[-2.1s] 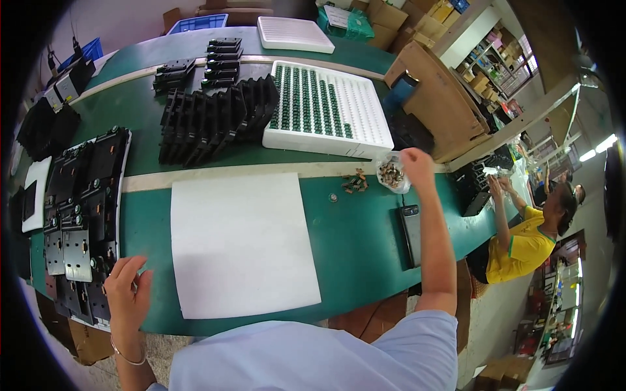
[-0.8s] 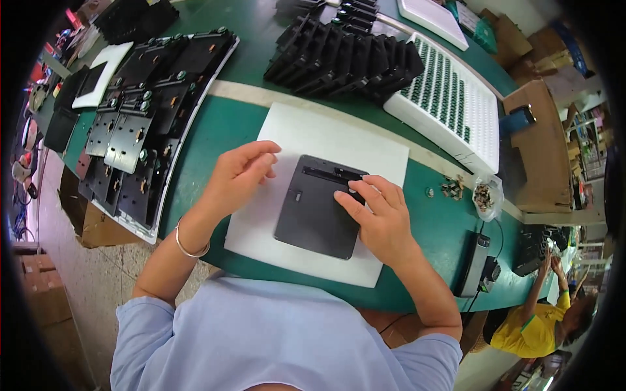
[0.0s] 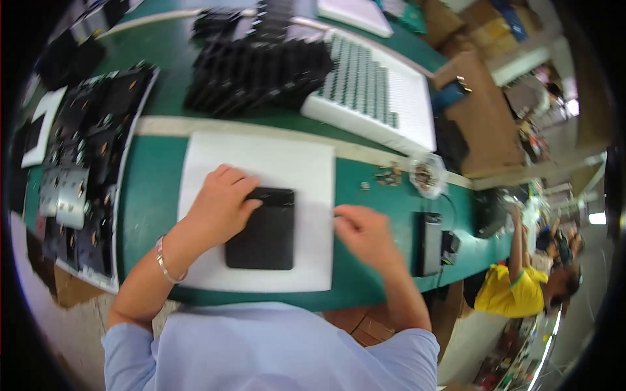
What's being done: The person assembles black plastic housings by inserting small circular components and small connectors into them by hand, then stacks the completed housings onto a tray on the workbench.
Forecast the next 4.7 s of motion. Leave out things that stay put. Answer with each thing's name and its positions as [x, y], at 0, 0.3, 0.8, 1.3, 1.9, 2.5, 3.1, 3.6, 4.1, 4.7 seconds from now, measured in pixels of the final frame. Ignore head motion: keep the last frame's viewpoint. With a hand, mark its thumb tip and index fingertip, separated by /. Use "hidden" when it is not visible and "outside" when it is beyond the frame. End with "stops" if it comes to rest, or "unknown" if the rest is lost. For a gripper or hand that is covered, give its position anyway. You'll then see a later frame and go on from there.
black plastic housing: [260, 229] [256, 227] [252, 228] [252, 234] [245, 228] [245, 230] stops
round green and silver component: [365, 186] [365, 186] [365, 186] [365, 186] [306, 192] [302, 194] [300, 196] [265, 193] stops
left hand: [250, 204]/[255, 185] [235, 201]/[236, 185] [206, 174]/[212, 159] [241, 215]/[251, 191] [245, 207]/[250, 187] stops
right hand: [339, 222]/[339, 210] [300, 216]/[287, 207] [270, 219]/[261, 209] [365, 193]/[371, 179] [307, 200]/[316, 190] [308, 204]/[311, 192] [307, 205]/[307, 191] [275, 201]/[274, 187] stops

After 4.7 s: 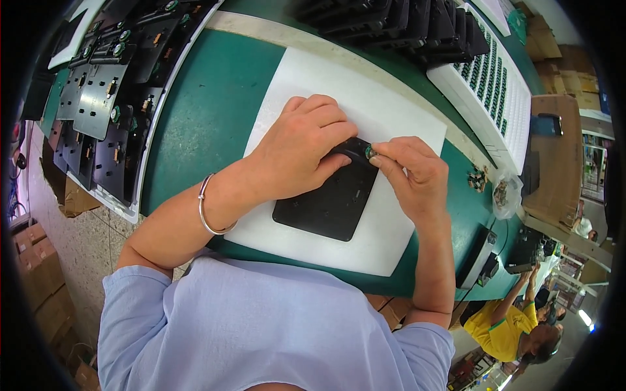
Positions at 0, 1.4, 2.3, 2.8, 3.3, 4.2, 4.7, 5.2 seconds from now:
small orange connector: hidden hidden [467, 174] [406, 171] [403, 176] [380, 183] [361, 192] [359, 193]
right hand: [374, 159]/[376, 147] [506, 139]/[504, 138] [467, 182]/[469, 179] [409, 177]/[411, 166] [402, 185]/[407, 170] [379, 192]/[380, 176] [362, 201]/[364, 186] [360, 201]/[363, 190]

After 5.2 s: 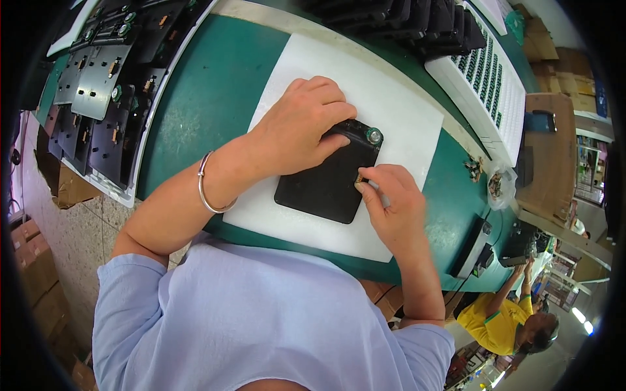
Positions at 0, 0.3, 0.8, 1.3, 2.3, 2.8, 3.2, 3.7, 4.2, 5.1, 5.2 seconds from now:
black plastic housing: [328, 171] [328, 171] [326, 164] [325, 185] [205, 122] [61, 162] [46, 114] [62, 99] stops
round green and silver component: [374, 136] [374, 136] [374, 136] [382, 161] [268, 88] [120, 85] [80, 57] [100, 48] [95, 55] hidden hidden
small orange connector: [359, 178] [358, 178] [356, 171] [353, 190] [260, 131] [126, 129] [81, 86] [96, 78] [92, 86] hidden hidden
left hand: [335, 139]/[349, 119] [334, 141]/[348, 120] [335, 140]/[348, 118] [344, 156]/[358, 137] [113, 161]/[118, 131] [66, 168]/[68, 147] [48, 133]/[50, 121] [60, 121]/[62, 109] [53, 131]/[56, 125] [281, 167]/[292, 155] [290, 176]/[302, 165]
right hand: [360, 186]/[363, 175] [359, 187]/[365, 174] [358, 186]/[365, 172] [392, 141]/[377, 146] [253, 77]/[240, 90] [164, 75]/[160, 89] [280, 76]/[266, 84] [311, 80]/[300, 87] [328, 84]/[316, 90] [509, 127]/[504, 131] [506, 99]/[500, 103]

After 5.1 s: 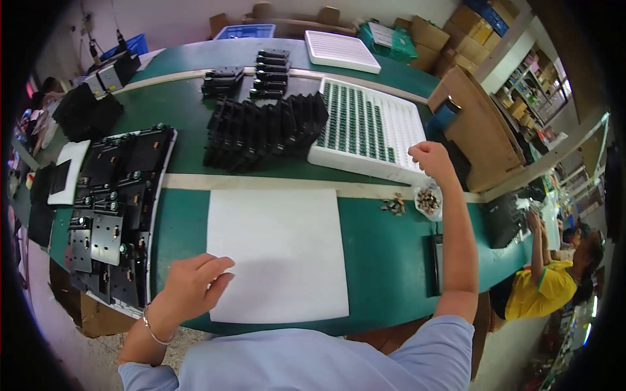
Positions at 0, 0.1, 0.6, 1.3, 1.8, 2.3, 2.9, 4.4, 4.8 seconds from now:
black plastic housing: hidden hidden hidden [445, 158] [445, 157] [454, 160] [316, 245] [272, 275] [271, 275]
left hand: [226, 276]/[227, 267] [235, 280]/[236, 271] [210, 284]/[209, 274] [175, 288]/[174, 281] [212, 291]/[211, 283] [213, 289]/[211, 281] [222, 282]/[219, 265] [265, 259]/[272, 241] [263, 258]/[268, 240]
right hand: [405, 149]/[406, 155] [385, 133]/[385, 139] [305, 96]/[312, 101] [437, 169]/[453, 152] [445, 167]/[454, 157] [468, 150]/[469, 147] [337, 206]/[337, 211] [456, 169]/[461, 165] [440, 175]/[447, 165]

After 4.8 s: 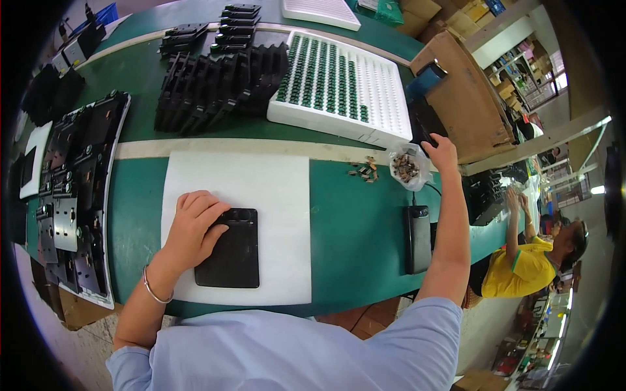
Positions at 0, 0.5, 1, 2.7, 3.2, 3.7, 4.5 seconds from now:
right hand: [422, 143]/[431, 133] [383, 174]/[384, 171] [355, 174]/[354, 169] [281, 224]/[288, 209] [284, 225]/[285, 209] [283, 223]/[285, 209] [282, 229]/[280, 216]

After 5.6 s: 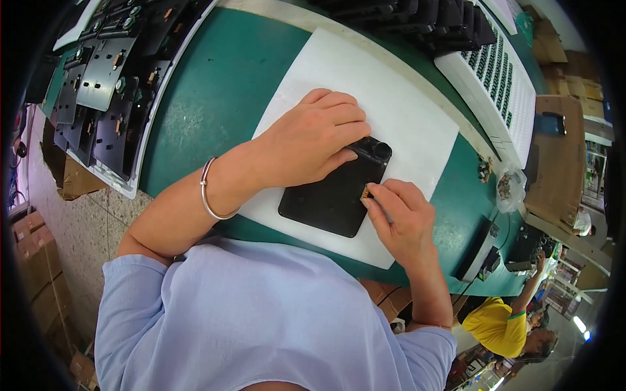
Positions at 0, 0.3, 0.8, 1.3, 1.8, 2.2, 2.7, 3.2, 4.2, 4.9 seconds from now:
round green and silver component: hidden hidden hidden hidden hidden hidden [507, 113] [488, 118] [411, 140] [378, 149]
right hand: [367, 201]/[372, 189] [368, 201]/[374, 191] [361, 201]/[369, 193] [504, 147]/[502, 148] [482, 166]/[484, 160] [516, 120]/[515, 116] [509, 111]/[506, 112] [421, 143]/[419, 140] [410, 150]/[416, 138] [381, 160]/[387, 147]

